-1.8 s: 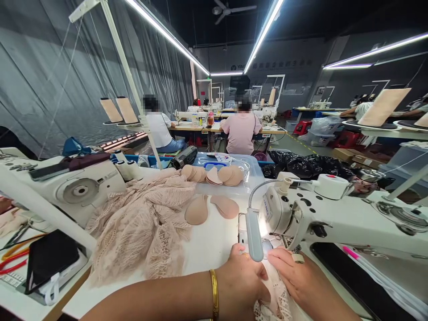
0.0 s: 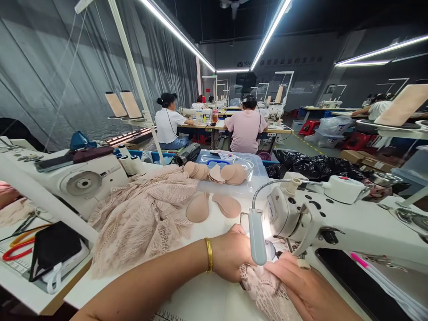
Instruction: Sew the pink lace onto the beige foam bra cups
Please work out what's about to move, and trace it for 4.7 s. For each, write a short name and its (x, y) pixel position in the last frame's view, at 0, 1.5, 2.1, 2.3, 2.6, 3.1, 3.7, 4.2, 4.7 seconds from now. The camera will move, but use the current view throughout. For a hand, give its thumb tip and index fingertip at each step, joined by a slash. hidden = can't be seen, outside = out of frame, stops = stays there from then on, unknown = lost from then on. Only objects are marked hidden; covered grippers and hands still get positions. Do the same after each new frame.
foam bra cup with pink lace: (266, 284) (266, 268) (259, 258) (263, 269) (263, 265) (264, 256) (263, 252) stops
right hand: (285, 276)/(274, 281) (287, 266)/(276, 254) unknown

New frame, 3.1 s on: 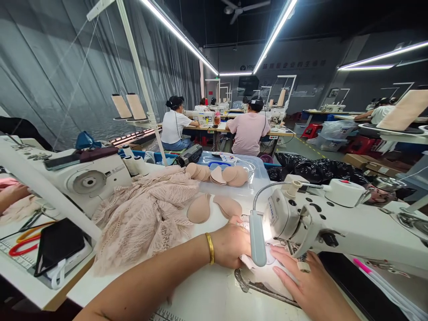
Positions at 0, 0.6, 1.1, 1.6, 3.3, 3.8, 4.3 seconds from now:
foam bra cup with pink lace: (264, 259) (263, 255) (264, 256) (263, 254) (247, 225) (234, 229) (234, 229)
pink lace piece: hidden hidden hidden hidden hidden (131, 248) outside
right hand: (279, 266)/(270, 251) (286, 263)/(282, 257) (285, 262)/(281, 253) (285, 264)/(286, 262) (276, 268)/(267, 261) unknown

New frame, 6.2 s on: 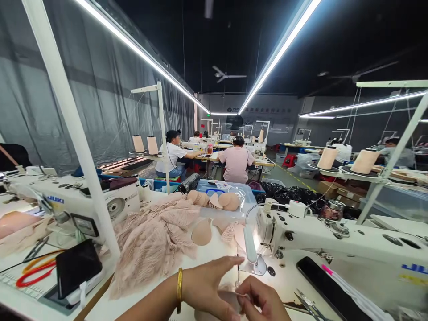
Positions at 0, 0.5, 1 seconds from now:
pink lace piece: (217, 311) (230, 273) (220, 261)
beige foam bra cup: (229, 302) (233, 270) (248, 279)
left hand: outside/(242, 263) (222, 269)/(221, 266) (248, 291)/(239, 286)

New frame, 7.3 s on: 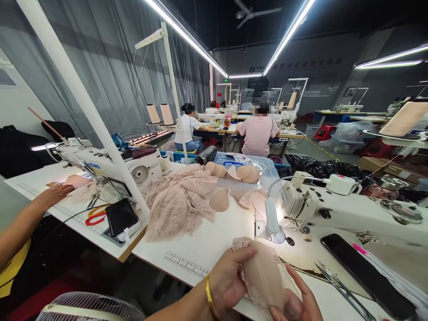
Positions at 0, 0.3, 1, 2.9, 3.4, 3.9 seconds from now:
pink lace piece: (257, 267) (282, 283) (269, 263) (272, 254) (278, 248) (283, 244)
beige foam bra cup: (265, 276) (285, 286) (274, 257) (277, 248) (278, 243) (281, 240)
left hand: (258, 250)/(259, 250) (265, 317)/(255, 304) (260, 264)/(253, 258) unknown

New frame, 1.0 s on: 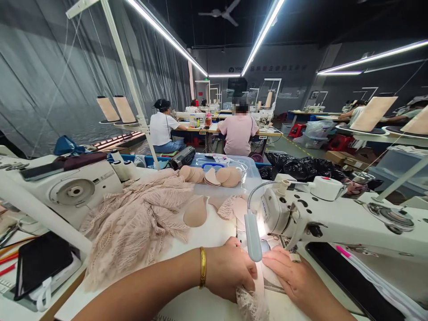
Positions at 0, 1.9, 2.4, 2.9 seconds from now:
pink lace piece: (254, 294) (257, 285) (264, 270) (269, 262)
beige foam bra cup: (259, 285) (262, 275) (264, 263) (267, 257)
right hand: (275, 265)/(263, 267) (274, 289)/(272, 304) (276, 270)/(268, 272) (279, 257)/(274, 260)

